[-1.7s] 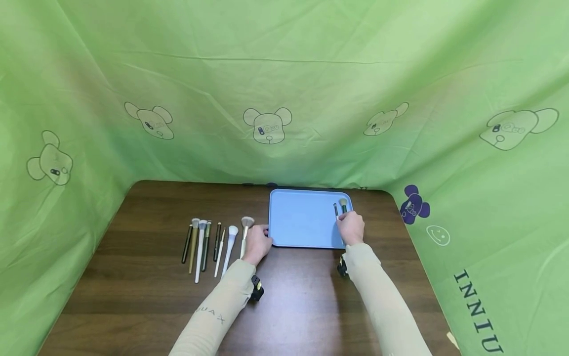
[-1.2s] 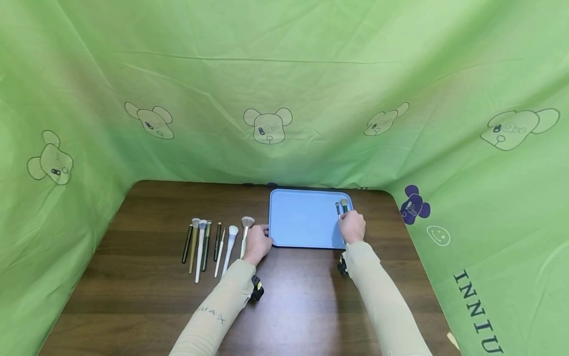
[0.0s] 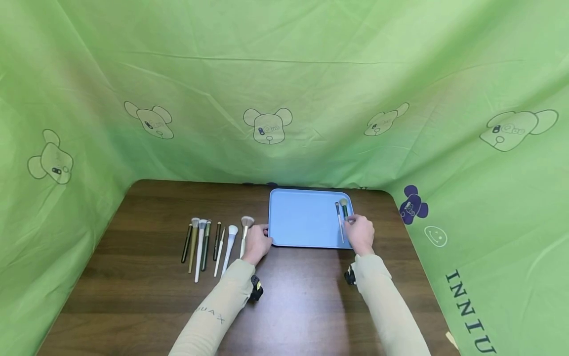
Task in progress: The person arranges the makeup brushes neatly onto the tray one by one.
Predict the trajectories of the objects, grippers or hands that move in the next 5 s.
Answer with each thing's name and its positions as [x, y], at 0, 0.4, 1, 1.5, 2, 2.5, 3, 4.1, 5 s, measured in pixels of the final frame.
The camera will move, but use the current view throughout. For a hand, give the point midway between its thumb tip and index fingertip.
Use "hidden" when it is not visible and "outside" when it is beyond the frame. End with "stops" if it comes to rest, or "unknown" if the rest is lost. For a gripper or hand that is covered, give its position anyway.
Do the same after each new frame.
left hand: [273, 233] [273, 233] [274, 235] [274, 234] [268, 226] [251, 221] [224, 218] [188, 239] [191, 242]
right hand: [355, 221] [365, 229] [369, 239] stops

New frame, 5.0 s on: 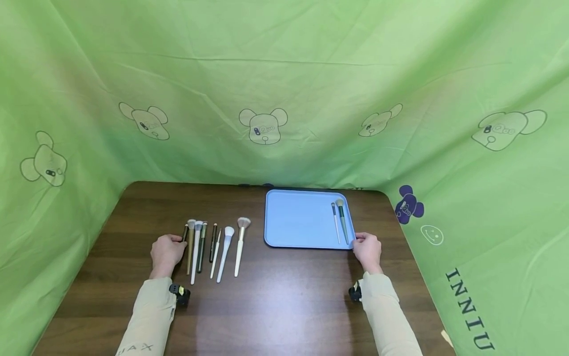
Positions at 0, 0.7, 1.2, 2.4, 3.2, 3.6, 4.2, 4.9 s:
slim black makeup brush: [184, 238] [184, 234] [193, 229] [225, 225] [244, 226] [247, 227] [251, 227] [261, 227]
left hand: [186, 243] [186, 236] [196, 228] [229, 226] [249, 226] [252, 227] [257, 226] [266, 226]
right hand: [363, 241] [363, 241] [363, 240] [362, 240] [363, 240] [363, 240] [362, 238] [345, 220]

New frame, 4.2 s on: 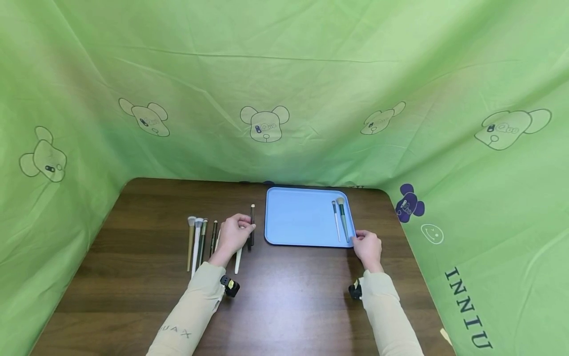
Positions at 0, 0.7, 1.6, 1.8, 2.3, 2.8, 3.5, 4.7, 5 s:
slim black makeup brush: [252, 224] [261, 225] [273, 224] [274, 224] [278, 225] [281, 226] [293, 227] [316, 220] [322, 219]
left hand: [257, 224] [267, 224] [277, 222] [279, 222] [283, 225] [285, 225] [273, 224] [269, 233] [269, 233]
right hand: [362, 237] [346, 219] [298, 231] [292, 233] [285, 235] [286, 236] [297, 237] [321, 230] [327, 228]

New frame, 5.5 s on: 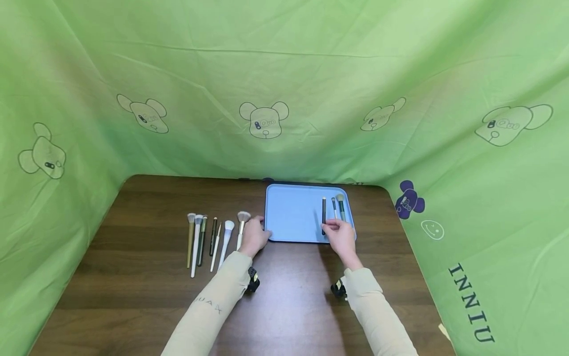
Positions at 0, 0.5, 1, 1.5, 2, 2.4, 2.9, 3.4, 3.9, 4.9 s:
right hand: [329, 225] [330, 225] [335, 225] [339, 226] [339, 225] [339, 224] [341, 223] [345, 220] [346, 225] [347, 233]

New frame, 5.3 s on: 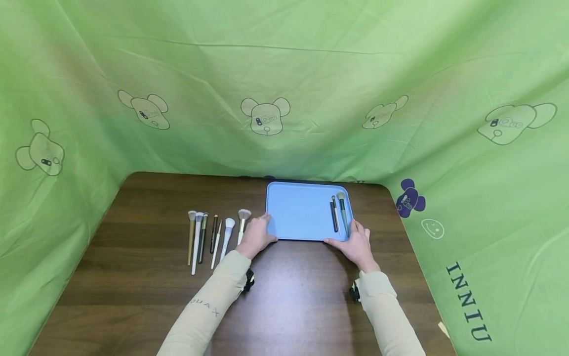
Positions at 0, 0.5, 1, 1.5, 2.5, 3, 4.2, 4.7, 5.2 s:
gold-handled makeup brush: [190, 237] [190, 237] [190, 237] [190, 237] [190, 237] [191, 237] [195, 224] [217, 221] [234, 221]
left hand: [279, 228] [279, 228] [276, 222] [250, 212] [194, 226] [193, 233] [199, 222] [221, 218] [239, 217]

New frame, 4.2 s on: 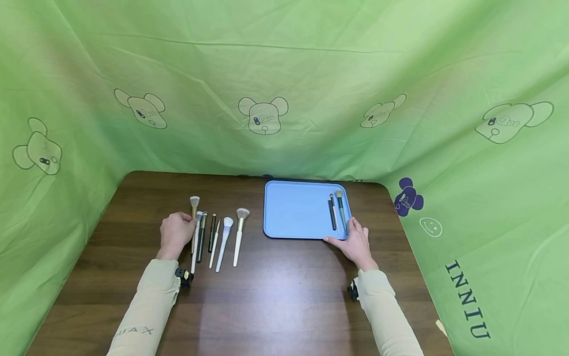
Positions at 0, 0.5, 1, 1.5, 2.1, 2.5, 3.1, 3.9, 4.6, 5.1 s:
gold-handled makeup brush: [193, 223] [215, 220] [232, 220] [247, 220] [267, 222] [273, 220] [291, 207] [305, 183] [317, 194] [320, 208]
left hand: [197, 221] [219, 217] [238, 216] [253, 215] [272, 219] [278, 217] [297, 205] [311, 181] [323, 193] [325, 207]

